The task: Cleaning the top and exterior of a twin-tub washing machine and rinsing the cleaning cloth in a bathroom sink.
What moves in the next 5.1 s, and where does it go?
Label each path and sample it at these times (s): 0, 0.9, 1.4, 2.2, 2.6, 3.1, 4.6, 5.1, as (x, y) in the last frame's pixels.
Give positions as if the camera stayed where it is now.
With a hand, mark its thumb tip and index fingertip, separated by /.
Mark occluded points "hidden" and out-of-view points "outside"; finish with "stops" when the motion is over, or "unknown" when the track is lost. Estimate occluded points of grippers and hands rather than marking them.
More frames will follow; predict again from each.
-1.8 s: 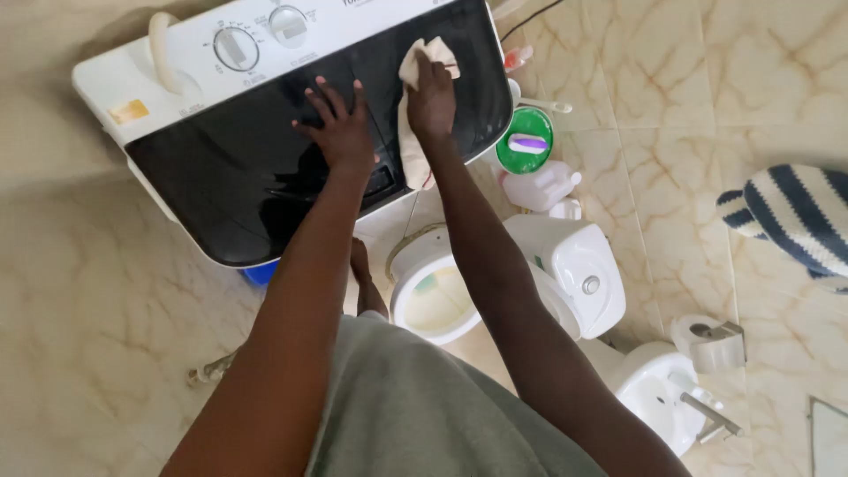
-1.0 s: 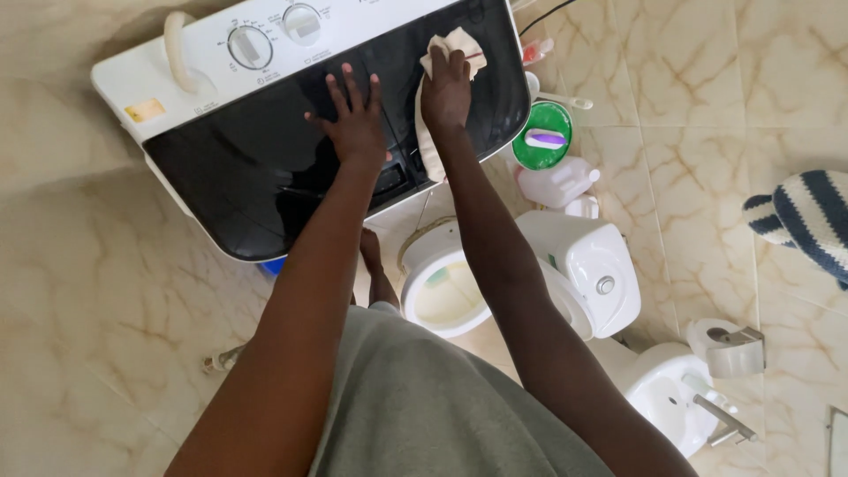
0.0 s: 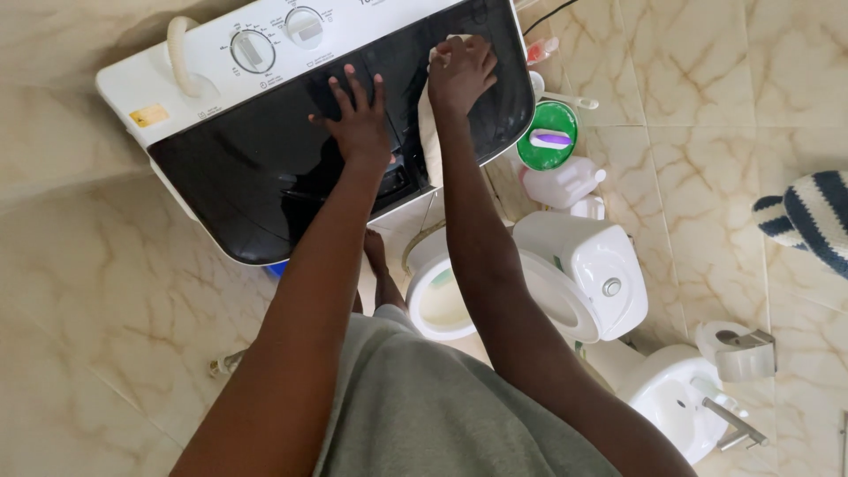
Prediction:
cream cleaning cloth: (429, 117) (443, 131) (442, 134) (438, 130) (433, 139) (421, 166) (448, 112) (460, 113)
left hand: (390, 153)/(379, 73) (392, 159)/(388, 67) (393, 147)/(388, 64) (391, 153)/(389, 61) (391, 147)/(389, 59) (379, 130)/(389, 58) (391, 148)/(395, 52) (393, 149)/(399, 52)
right hand: (436, 56)/(442, 48) (443, 55)/(449, 46) (443, 51)/(444, 51) (441, 48)/(447, 49) (441, 63)/(442, 63) (420, 101)/(422, 102) (451, 21)/(456, 21) (458, 28)/(464, 30)

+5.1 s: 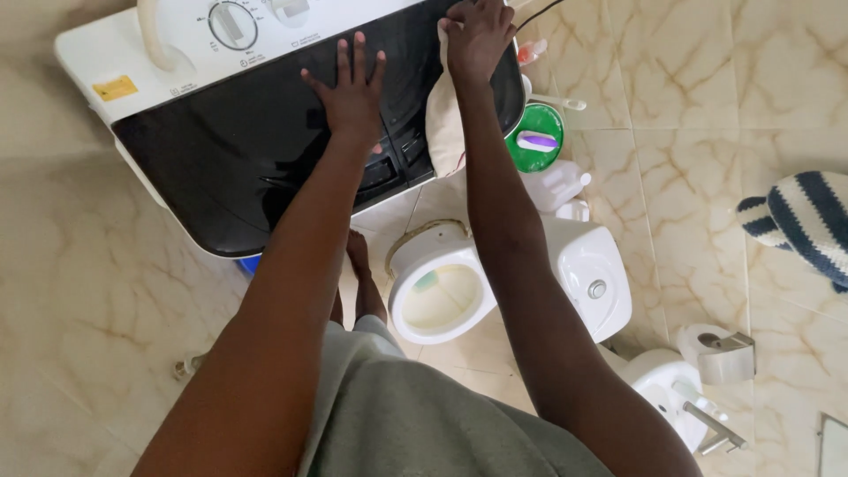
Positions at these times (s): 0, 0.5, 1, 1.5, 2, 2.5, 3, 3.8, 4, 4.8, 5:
cream cleaning cloth: (443, 114) (458, 106) (475, 80) (482, 56) (445, 54) (502, 67) (515, 83) (490, 109) (491, 115) (491, 114) (492, 103)
left hand: (376, 149)/(382, 51) (382, 150)/(384, 54) (467, 81)/(475, 77) (448, 35)/(459, 9) (433, 28)/(436, 2) (455, 59)/(438, 52) (389, 135)/(396, 63) (392, 135)/(389, 77) stops
right hand: (440, 29)/(447, 31) (461, 117)/(475, 87) (501, 84)/(493, 63) (501, 88)/(476, 82) (517, 53)/(502, 73) (549, 54)/(563, 54) (459, 100)/(463, 79) (417, 137)/(420, 135) (417, 136)/(416, 137) (418, 140)/(418, 142) (418, 139)/(419, 132)

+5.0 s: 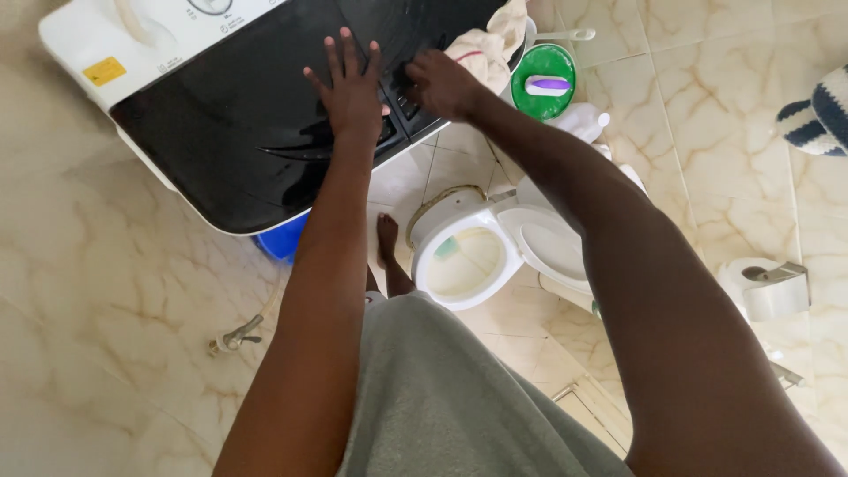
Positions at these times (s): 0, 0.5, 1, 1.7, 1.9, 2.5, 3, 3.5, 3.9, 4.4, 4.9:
cream cleaning cloth: (486, 56) (482, 76) (487, 73) (499, 60) (496, 72) (487, 92) (436, 129) (435, 78) (428, 72) (429, 79) (436, 59)
left hand: (387, 108)/(376, 40) (383, 106)/(371, 37) (383, 108)/(371, 39) (384, 108)/(372, 40) (383, 107)/(372, 39) (383, 111)/(372, 44) (375, 109)/(378, 36) (359, 97)/(397, 33) (372, 85)/(397, 29) (374, 85)/(403, 35) (373, 80)/(406, 30)
right hand: (412, 105)/(412, 98) (408, 107)/(409, 104) (411, 93)/(411, 85) (429, 62)/(430, 54) (420, 84)/(428, 71) (418, 92)/(422, 75) (437, 53)/(443, 52) (443, 57)/(450, 48) (422, 76)/(431, 52) (425, 79)/(430, 64) (433, 57)/(440, 45)

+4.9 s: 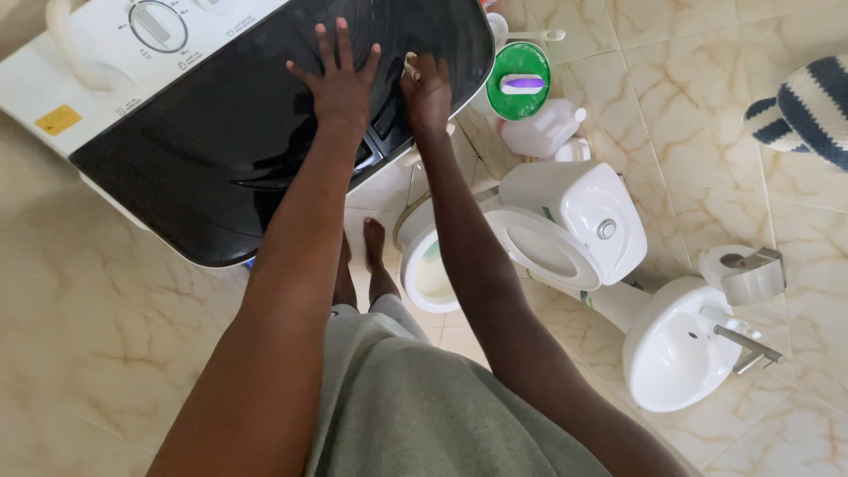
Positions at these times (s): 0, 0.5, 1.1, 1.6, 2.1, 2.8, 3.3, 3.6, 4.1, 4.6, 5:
cream cleaning cloth: (411, 72) (411, 63) (390, 175) (398, 163) (403, 106) (297, 196) (341, 177) (364, 196) (315, 228) (324, 231) (262, 210)
left hand: (348, 96)/(378, 44) (346, 98)/(375, 42) (352, 98)/(376, 36) (359, 131)/(333, 73) (338, 157)/(338, 96) (282, 219)/(206, 195) (278, 227)/(202, 189) (280, 229)/(204, 191) stops
right hand: (408, 69)/(413, 57) (411, 64)/(414, 51) (385, 119)/(387, 109) (389, 115)/(389, 112) (399, 99)/(405, 94) (293, 190)/(306, 176) (335, 189)/(340, 163) (286, 198)/(275, 185) (280, 197)/(272, 189) (270, 204)/(273, 198) (255, 214)/(258, 193)

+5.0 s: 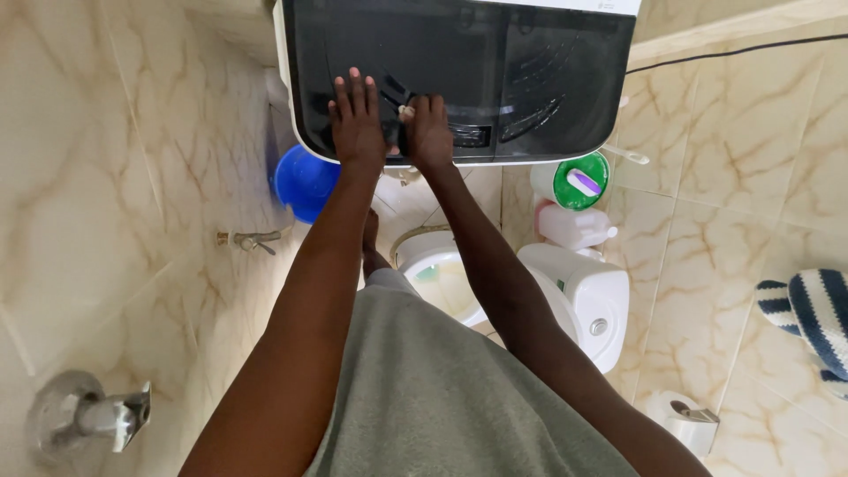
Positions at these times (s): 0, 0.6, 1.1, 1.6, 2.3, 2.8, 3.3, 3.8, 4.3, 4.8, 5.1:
cream cleaning cloth: (407, 117) (406, 128) (408, 127) (413, 130) (408, 125) (401, 114) (393, 112) (396, 168) (393, 168) (394, 168) (403, 162)
left hand: (398, 150)/(366, 77) (398, 153)/(365, 77) (364, 129)/(371, 81) (366, 129)/(369, 80) (367, 126)/(371, 80) (370, 123)/(371, 76) (371, 131)/(369, 78) (371, 123)/(370, 74) (368, 116)/(370, 74) stops
right hand: (400, 115)/(414, 102) (409, 123)/(409, 108) (411, 124)/(408, 115) (417, 125)/(414, 117) (404, 116)/(413, 106) (397, 110)/(404, 107) (397, 111)/(396, 103) (393, 107)/(393, 102) (396, 109)/(398, 100) (392, 100)/(394, 92) (412, 118)/(413, 110)

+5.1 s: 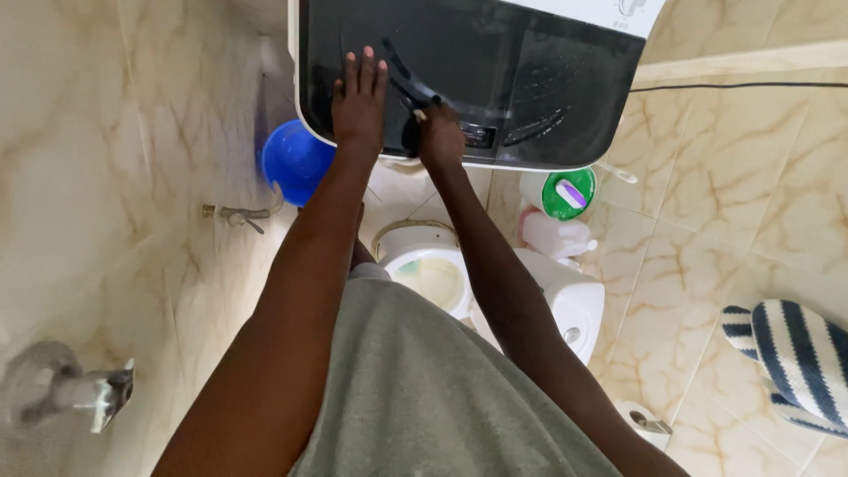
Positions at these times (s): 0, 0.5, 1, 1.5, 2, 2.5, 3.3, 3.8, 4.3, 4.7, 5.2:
cream cleaning cloth: (404, 163) (401, 166) (396, 169) (458, 167) (453, 157) (447, 123) (455, 163) (509, 134) (475, 56) (472, 46) (457, 67)
left hand: (372, 108)/(382, 60) (381, 115)/(383, 61) (386, 108)/(386, 65) (380, 110)/(390, 63) (419, 140)/(400, 60) (422, 142)/(401, 62) (426, 138)/(407, 59) (424, 144)/(401, 63) (424, 140)/(403, 58) (427, 139)/(406, 57) (453, 85)/(451, 44)
right hand: (419, 120)/(421, 112) (410, 105)/(415, 102) (403, 101)/(409, 101) (476, 143)/(473, 136) (456, 130)/(451, 120) (455, 120)/(454, 116) (463, 123)/(469, 126) (564, 56)/(558, 59) (497, 23)/(493, 16) (468, 67)/(484, 59) (517, 20)/(495, 2)

